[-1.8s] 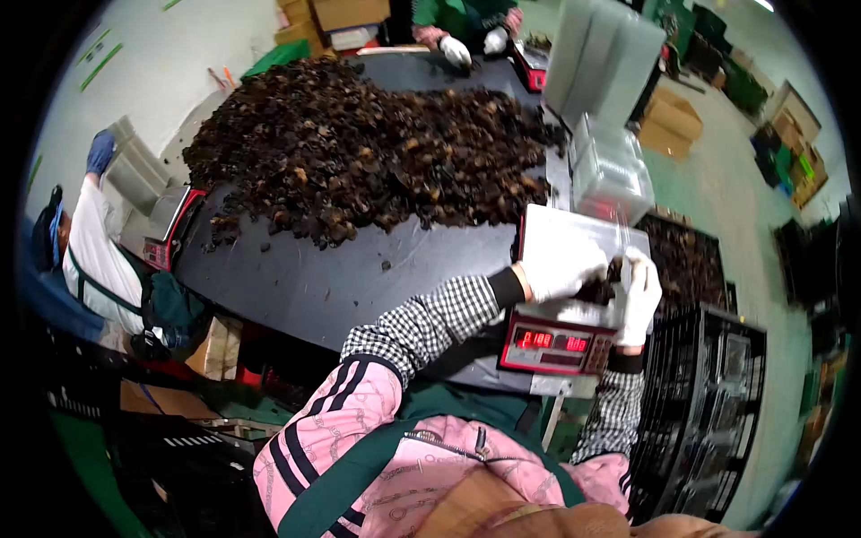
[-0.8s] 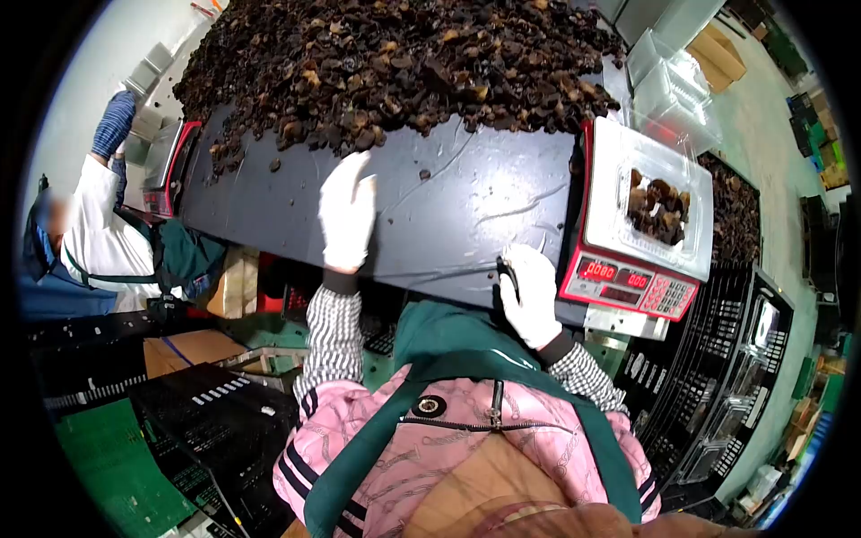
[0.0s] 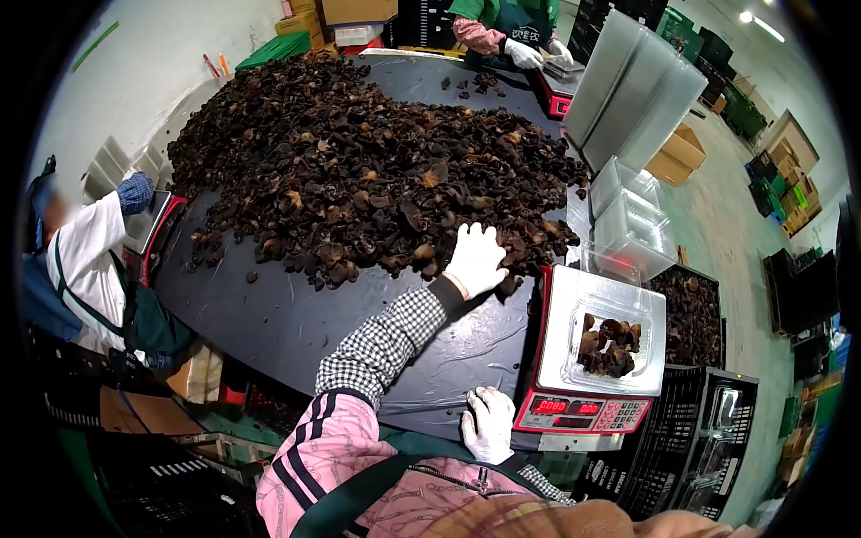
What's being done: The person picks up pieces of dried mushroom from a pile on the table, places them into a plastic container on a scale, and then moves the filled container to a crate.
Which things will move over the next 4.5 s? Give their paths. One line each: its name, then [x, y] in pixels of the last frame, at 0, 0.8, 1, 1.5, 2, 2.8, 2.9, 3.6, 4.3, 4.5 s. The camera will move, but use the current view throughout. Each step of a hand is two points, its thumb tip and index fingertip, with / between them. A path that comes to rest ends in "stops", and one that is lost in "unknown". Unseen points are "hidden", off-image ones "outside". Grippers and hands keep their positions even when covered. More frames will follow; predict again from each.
left hand: [504, 273]/[496, 255] [500, 292]/[488, 259] [491, 327]/[492, 297] [428, 302]/[425, 278] [429, 306]/[429, 285] [442, 294]/[445, 278] [472, 309]/[476, 297] [489, 369]/[492, 350] [461, 381]/[465, 368] [462, 343]/[461, 331]
right hand: [467, 416]/[471, 396] [470, 415]/[471, 399] [470, 415]/[471, 399] [471, 414]/[470, 398] [472, 412]/[470, 398] [473, 411]/[475, 400] [473, 412]/[475, 400] [498, 392]/[478, 380] [497, 392]/[476, 380] [493, 393]/[471, 396]

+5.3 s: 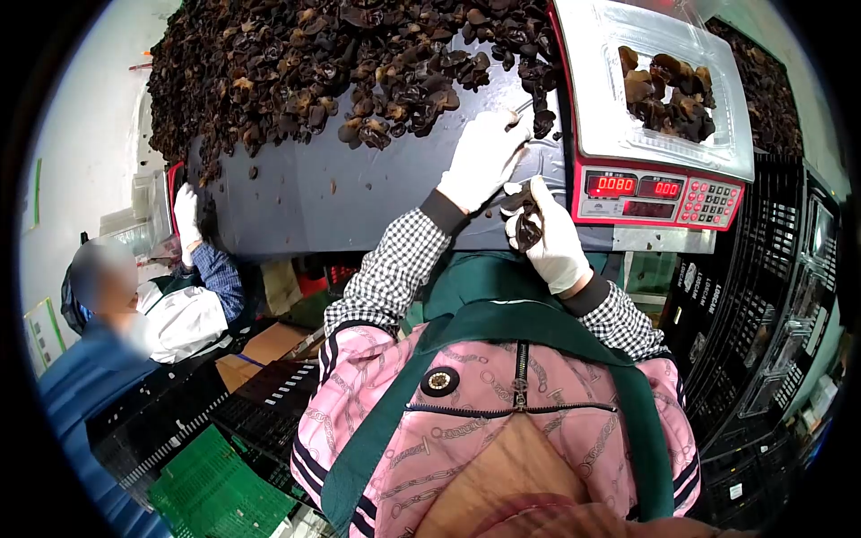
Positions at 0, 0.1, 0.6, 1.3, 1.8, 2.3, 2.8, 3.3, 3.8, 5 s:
handful of dried mushrooms: [525, 221] [528, 220] [518, 197] [703, 103] hidden hidden hidden hidden hidden hidden
dark mushroom scrap: hidden hidden hidden hidden hidden [514, 109] [457, 142] [311, 284] hidden hidden
handful of brown dried mushrooms: hidden hidden hidden hidden hidden hidden hidden hidden [498, 166] [515, 206]
left hand: [520, 145]/[522, 129] [526, 133]/[525, 116] [493, 116]/[493, 102] [681, 122]/[691, 103] [662, 94]/[706, 84] [480, 75]/[482, 61] [444, 141]/[440, 127] [315, 277]/[307, 273] [428, 80]/[446, 53] [475, 139]/[475, 119]
right hand: [539, 179]/[509, 192] [541, 182]/[512, 193] [535, 158]/[509, 168] [721, 89]/[724, 63] [712, 101]/[727, 86] [626, 218]/[619, 203] [510, 203]/[499, 192] [497, 94]/[514, 60] [491, 214]/[484, 194] [521, 185]/[495, 182]

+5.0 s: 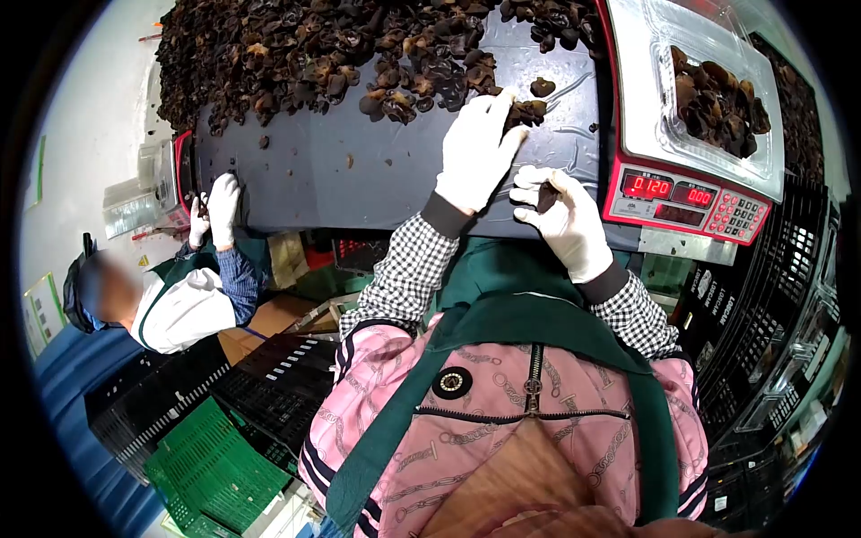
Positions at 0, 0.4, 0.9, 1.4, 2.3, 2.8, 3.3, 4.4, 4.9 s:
handful of brown dried mushrooms: [548, 196] [536, 159] [547, 154] [538, 164] [562, 178] [571, 195] [570, 205] [608, 206] [748, 141]
dried mushroom pieces: hidden hidden hidden hidden [521, 94] [515, 98] [537, 90] [556, 140] [530, 124]
left hand: [512, 122]/[513, 101] [512, 151]/[519, 132] [492, 109]/[489, 81] [507, 121]/[509, 109] [558, 160]/[561, 115] [467, 101]/[466, 84] [553, 93]/[541, 56] [563, 151]/[564, 125] [531, 132]/[536, 110]
right hand: [557, 175]/[528, 169] [553, 165]/[530, 147] [553, 167]/[543, 148] [544, 181]/[538, 159] [569, 191]/[560, 175] [580, 208]/[572, 189] [577, 221]/[570, 197] [617, 225]/[622, 189] [755, 166]/[765, 135]

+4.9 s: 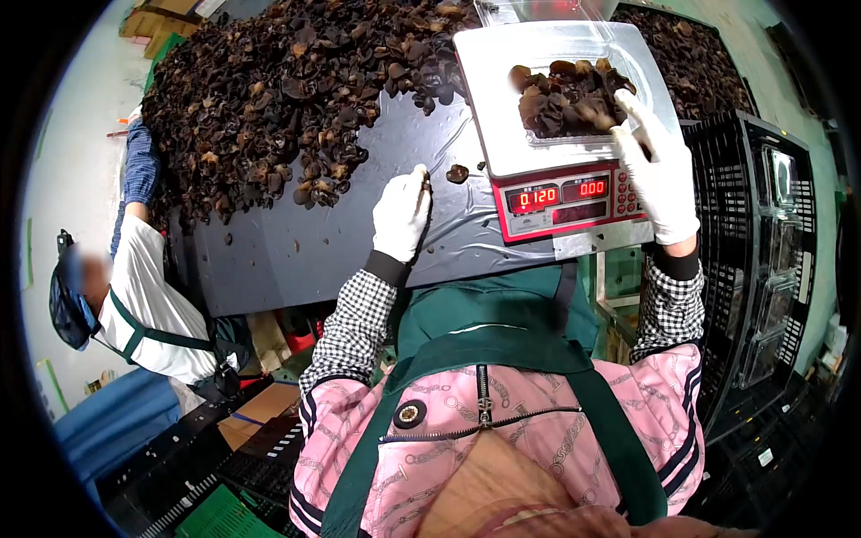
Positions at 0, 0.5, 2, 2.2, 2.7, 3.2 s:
handful of brown dried mushrooms: [605, 112] [613, 87] hidden hidden hidden hidden
dried mushroom pieces: [426, 180] [569, 61] hidden hidden hidden hidden
left hand: [426, 187]/[424, 167] [585, 72]/[583, 37] [426, 128]/[437, 113] [503, 118]/[515, 92] [577, 99]/[585, 77] outside
right hand: [620, 130]/[622, 96] [634, 51]/[614, 36] [655, 105]/[652, 86] [653, 106]/[653, 87] [647, 114]/[647, 92] [644, 122]/[643, 109]

